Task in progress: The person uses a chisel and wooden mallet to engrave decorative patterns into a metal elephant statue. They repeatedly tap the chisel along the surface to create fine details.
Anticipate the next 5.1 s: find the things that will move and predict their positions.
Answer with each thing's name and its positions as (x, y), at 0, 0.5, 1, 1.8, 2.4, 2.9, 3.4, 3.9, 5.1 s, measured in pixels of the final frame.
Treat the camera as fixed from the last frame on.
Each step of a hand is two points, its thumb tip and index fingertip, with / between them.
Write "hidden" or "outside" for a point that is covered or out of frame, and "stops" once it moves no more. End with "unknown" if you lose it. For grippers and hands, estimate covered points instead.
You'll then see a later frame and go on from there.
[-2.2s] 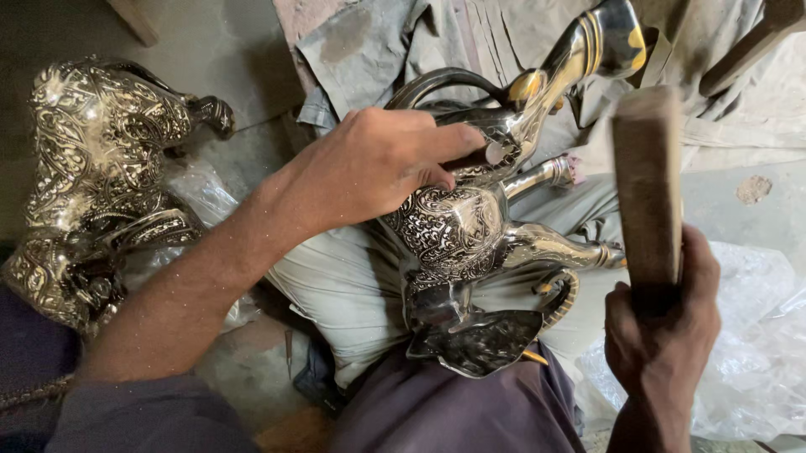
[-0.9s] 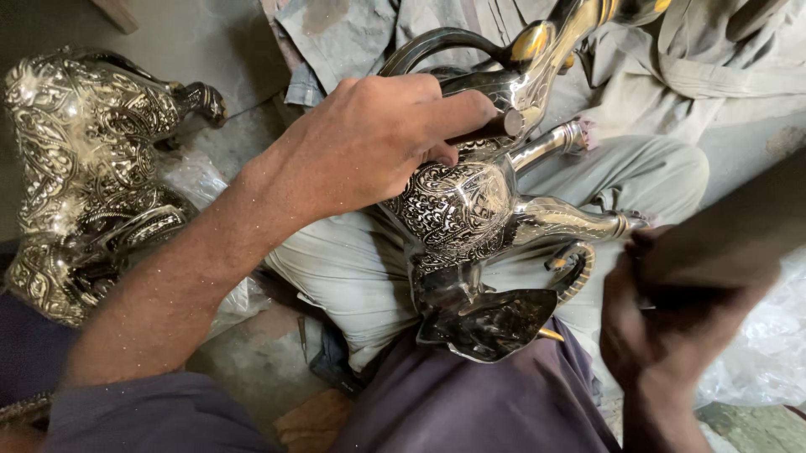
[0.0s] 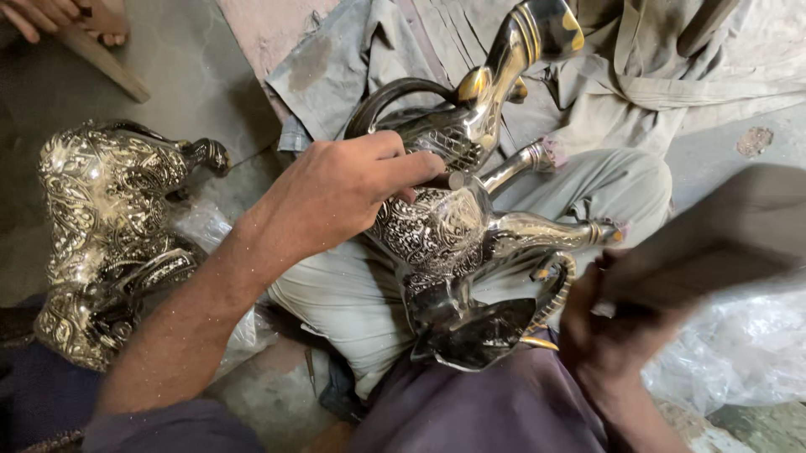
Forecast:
wooden mallet stick: (705, 245) (670, 247) (614, 131) (472, 117) (543, 151) (419, 125) (471, 165) (564, 138) (641, 107)
small metal chisel: (442, 181) (267, 206) (378, 137) (369, 164) hidden hidden hidden (473, 119) (420, 126)
engraved metal elephant statue: (435, 216) (435, 216) (431, 212) (494, 211) stops
left hand: (399, 175)/(435, 168) (300, 209)/(274, 189) (408, 151)/(379, 107) (398, 158)/(373, 142) (393, 174)/(388, 164) (392, 168)/(380, 161) (396, 177)/(392, 176) (476, 150)/(482, 102) (449, 137)/(431, 114)
right hand: (603, 269)/(619, 238) (623, 275)/(663, 256) (577, 236)/(632, 191) (568, 129)/(578, 94) (577, 130)/(579, 103) (582, 115)/(565, 100) (582, 142)/(568, 123) (549, 234)/(589, 212) (596, 227)/(662, 164)

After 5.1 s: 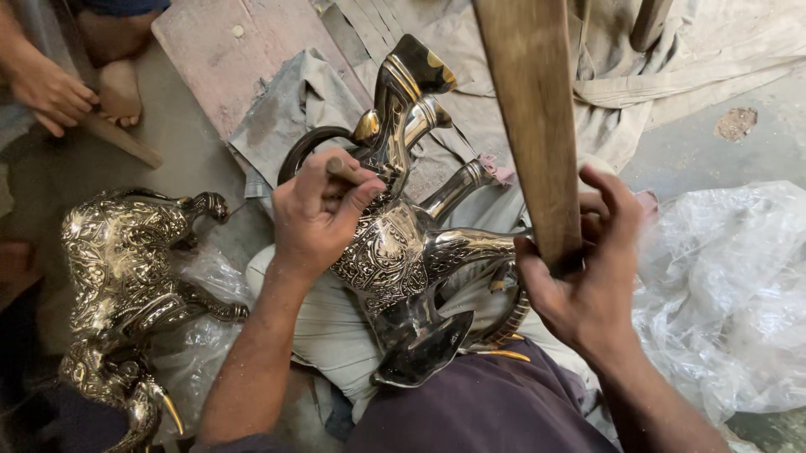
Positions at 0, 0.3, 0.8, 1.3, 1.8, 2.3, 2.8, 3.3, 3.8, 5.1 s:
wooden mallet stick: (542, 126) (405, 106) (390, 160) (425, 174) (401, 127) (389, 176) (449, 102) (432, 153) (454, 91) (456, 81)
small metal chisel: (349, 174) (363, 185) (364, 186) (366, 186) (368, 187) (365, 186) (363, 186) (364, 185) (364, 184) (379, 187)
left hand: (377, 178)/(356, 162) (383, 191)/(366, 176) (375, 195)/(369, 168) (383, 197)/(374, 161) (384, 195)/(369, 179) (383, 203)/(374, 179) (389, 191)/(377, 174) (389, 194)/(380, 180) (388, 192)/(377, 170) (402, 199)/(386, 179)
right hand: (524, 242)/(575, 174) (517, 219)/(535, 156) (517, 207)/(512, 164) (524, 182)/(511, 148) (534, 188)/(523, 148) (522, 188)/(508, 160) (535, 191)/(563, 151) (534, 170)/(530, 130) (540, 168)/(526, 135) (538, 170)/(567, 123)

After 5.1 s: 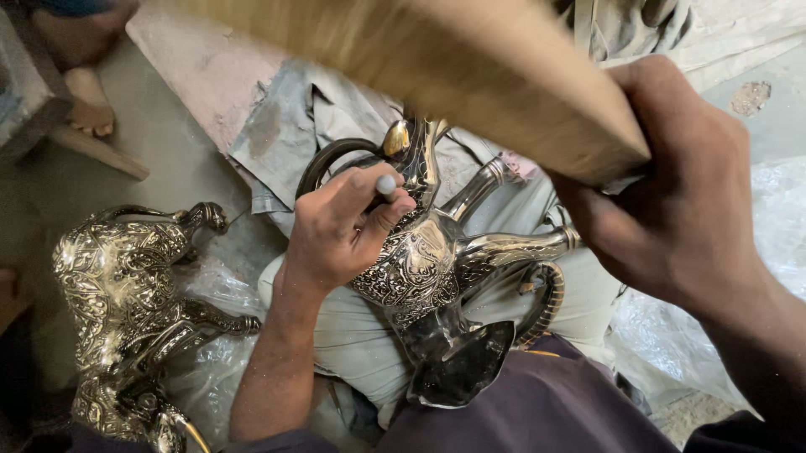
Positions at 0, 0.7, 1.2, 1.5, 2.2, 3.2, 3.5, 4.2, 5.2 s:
wooden mallet stick: (472, 69) (433, 46) (392, 115) (355, 75) (380, 75) (324, 66) (416, 88) (365, 97) (342, 146)
small metal chisel: (385, 189) (349, 175) (356, 176) (346, 167) (335, 167) (319, 172) (325, 174) (325, 203) (327, 207)
left hand: (410, 201)/(393, 180) (372, 183)/(352, 166) (376, 180)/(359, 181) (362, 181)/(352, 168) (354, 181)/(339, 174) (335, 176)/(329, 172) (340, 179)/(332, 175) (353, 191)/(335, 196) (344, 193)/(332, 189)
right hand: (564, 165)/(599, 113) (536, 108)/(555, 52) (492, 71)/(491, 59) (475, 73)/(475, 54) (487, 42)/(491, 50) (467, 36)/(464, 37) (518, 42)/(500, 40) (558, 72)/(511, 27) (437, 84)/(417, 76)

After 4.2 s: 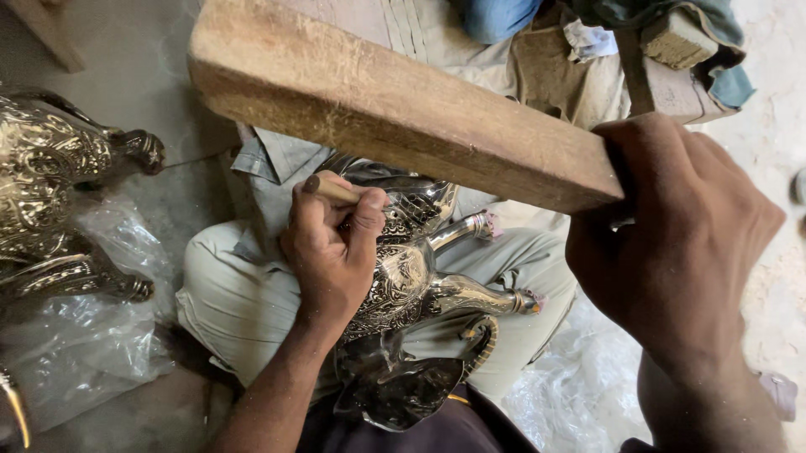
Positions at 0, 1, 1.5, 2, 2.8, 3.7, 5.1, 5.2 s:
wooden mallet stick: (453, 130) (411, 157) (406, 105) (426, 100) (397, 121) (457, 156) (451, 139) (442, 176)
small metal chisel: (340, 194) (346, 200) (347, 176) (349, 170) (370, 185) (381, 190) (410, 189) hidden
left hand: (375, 196)/(352, 192) (372, 195)/(359, 185) (374, 186)/(361, 184) (377, 183)/(361, 181) (390, 199)/(376, 186) (402, 197)/(387, 188) (415, 207)/(409, 184) (412, 211)/(408, 198)
right hand: (612, 195)/(612, 154) (536, 159)/(534, 147) (565, 151)/(537, 109) (566, 140)/(536, 111) (573, 160)/(558, 133) (574, 175)/(573, 150) (587, 207)/(579, 198) (570, 202)/(568, 186)

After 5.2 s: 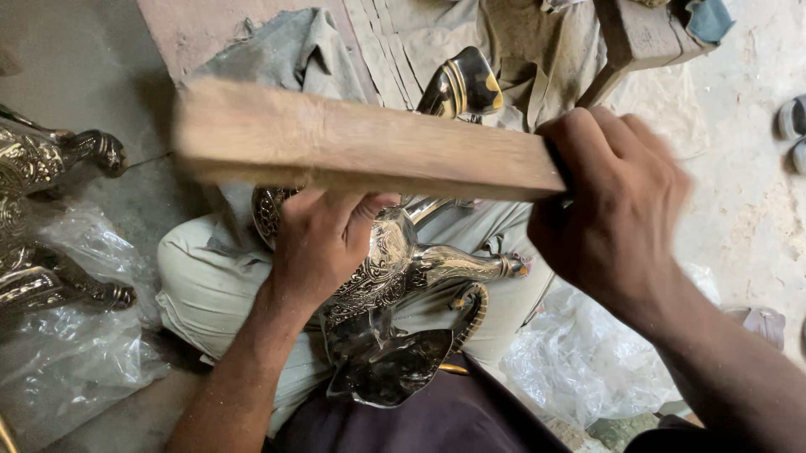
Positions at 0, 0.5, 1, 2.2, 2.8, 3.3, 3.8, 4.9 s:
wooden mallet stick: (416, 154) (383, 194) (349, 234) (477, 200) (434, 208) (417, 206) (374, 258) (469, 246)
left hand: (390, 194)/(385, 180) (354, 217)/(346, 239) (376, 230)/(351, 200) (353, 214)/(352, 207) (354, 220)/(354, 202) (352, 220)/(351, 202) (369, 247)/(370, 216) (390, 223)/(390, 208)
right hand: (553, 167)/(549, 151) (495, 156)/(512, 162) (504, 180)/(523, 166) (554, 173)/(549, 165) (547, 191)/(550, 185) (548, 187)/(569, 196) (528, 217)/(546, 209) (564, 245)/(568, 232)

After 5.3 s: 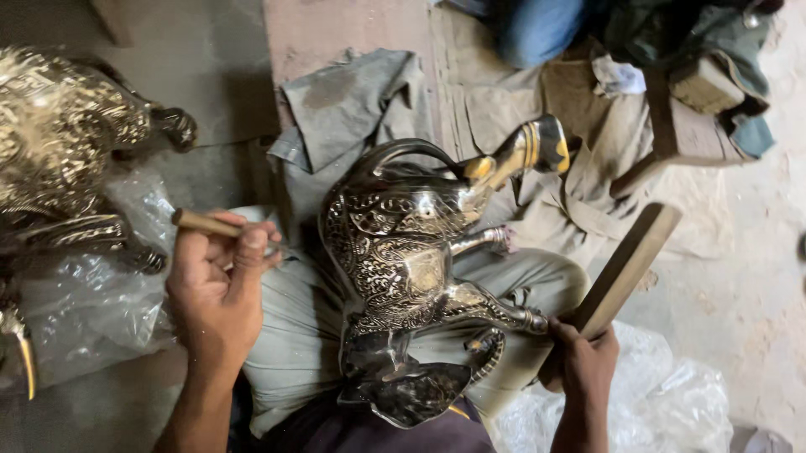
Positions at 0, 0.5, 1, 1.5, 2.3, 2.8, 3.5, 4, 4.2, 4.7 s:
wooden mallet stick: (613, 287) (613, 284) (541, 109) (496, 167) (411, 150) (406, 165) (396, 165) (440, 163) (339, 122) (342, 130)
small metal chisel: (220, 226) (295, 197) (367, 205) (374, 200) (373, 197) hidden hidden (371, 204) (370, 197) (375, 198)
engraved metal elephant statue: (401, 271) (407, 272) (388, 289) stops
left hand: (256, 234)/(240, 222) (324, 209)/(301, 182) (389, 207)/(376, 194) (391, 203)/(381, 203) (392, 205)/(388, 204) (391, 207)/(385, 210) (366, 199)/(360, 194) (393, 205)/(382, 200) (391, 206)/(381, 199) (395, 208)/(386, 205)
right hand: (559, 319)/(574, 314) (562, 316)/(574, 314) (621, 186)/(643, 135) (556, 168)/(537, 142) (509, 163)/(504, 138) (522, 161)/(524, 147) (564, 169)/(538, 143) (491, 138)/(483, 131) (496, 157)/(489, 125) (478, 136)/(474, 115)

